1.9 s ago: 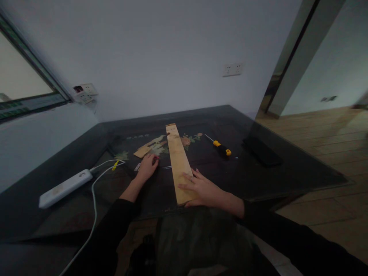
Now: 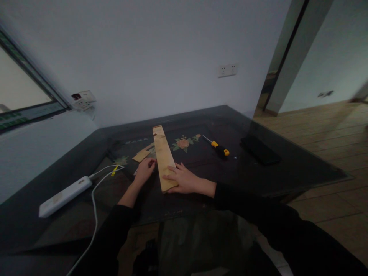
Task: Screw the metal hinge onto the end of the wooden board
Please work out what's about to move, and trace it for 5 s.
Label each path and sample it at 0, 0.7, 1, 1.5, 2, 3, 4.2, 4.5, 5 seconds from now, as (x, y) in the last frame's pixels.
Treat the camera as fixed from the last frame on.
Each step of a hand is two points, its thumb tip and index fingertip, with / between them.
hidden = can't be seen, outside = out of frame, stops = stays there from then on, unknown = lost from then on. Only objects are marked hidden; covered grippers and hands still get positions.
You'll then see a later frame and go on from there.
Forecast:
yellow and black screwdriver: (217, 146) (217, 146) (216, 146) (202, 142) (178, 148) (143, 150) (146, 149) stops
left hand: (154, 164)/(156, 163) (142, 163)/(144, 159) (144, 163)/(147, 157) (151, 154)/(151, 148) (179, 150)/(182, 153) (144, 153)/(142, 151) (147, 152)/(143, 150) (146, 151)/(140, 148) (147, 152)/(145, 148)
right hand: (167, 195)/(163, 178) (218, 152)/(218, 142) (218, 151)/(214, 141) (203, 146)/(202, 132) (178, 160)/(177, 139) (180, 166)/(177, 163) (181, 167)/(178, 166) (181, 166)/(177, 166) (176, 190)/(170, 171)

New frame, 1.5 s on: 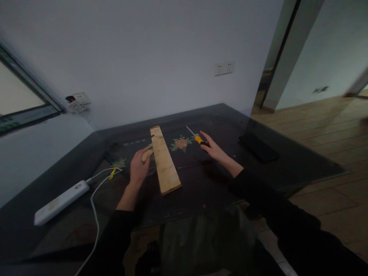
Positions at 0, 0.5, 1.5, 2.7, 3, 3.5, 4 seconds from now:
yellow and black screwdriver: (200, 141) (175, 148) (141, 152) (144, 151) stops
left hand: (149, 155)/(149, 149) (178, 151)/(181, 153) (142, 155)/(140, 152) (145, 153)/(140, 151) (144, 152)/(138, 150) (145, 154)/(143, 149) (148, 157)/(147, 152)
right hand: (201, 145)/(200, 131) (176, 160)/(175, 139) (179, 166)/(176, 164) (180, 167)/(176, 167) (180, 167)/(176, 167) (175, 191)/(169, 172) (174, 192)/(167, 174)

